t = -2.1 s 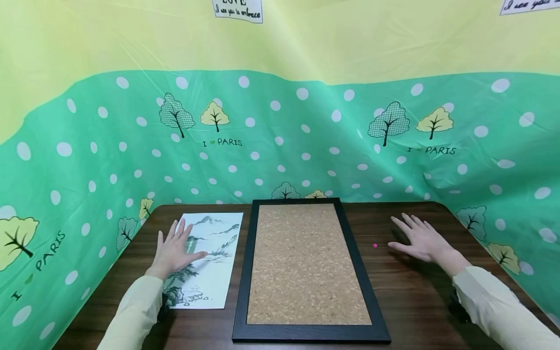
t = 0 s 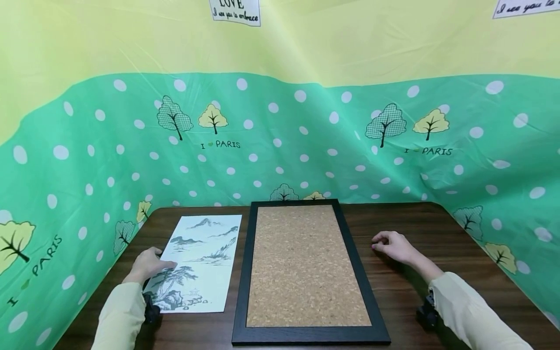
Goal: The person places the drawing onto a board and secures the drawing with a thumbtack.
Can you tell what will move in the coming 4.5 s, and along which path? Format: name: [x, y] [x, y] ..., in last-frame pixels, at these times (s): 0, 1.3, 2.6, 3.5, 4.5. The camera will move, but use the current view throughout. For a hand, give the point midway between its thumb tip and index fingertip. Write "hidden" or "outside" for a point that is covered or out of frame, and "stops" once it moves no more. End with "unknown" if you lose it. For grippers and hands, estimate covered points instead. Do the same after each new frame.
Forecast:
ink landscape drawing on white paper: [199, 260] [194, 256] [228, 231] [283, 248] [302, 261]
left hand: [172, 261] [165, 256] [198, 239] [253, 251] [270, 258]

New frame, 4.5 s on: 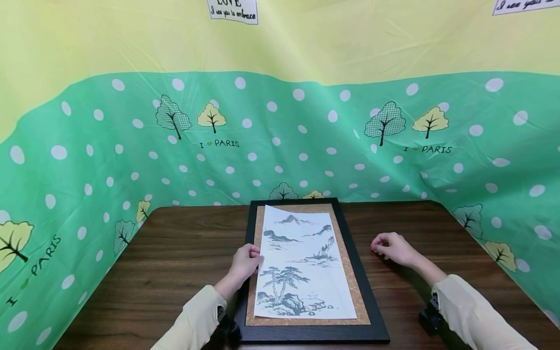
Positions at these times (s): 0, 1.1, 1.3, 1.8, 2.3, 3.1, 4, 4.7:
pink thumbtack: hidden [359, 232] [345, 225] [319, 216] [304, 217] [297, 219] hidden [297, 218]
left hand: [270, 257] [254, 256] stops
right hand: [383, 249] [368, 233] [354, 227] [327, 218] [313, 218] [305, 217] [307, 217] [322, 207]

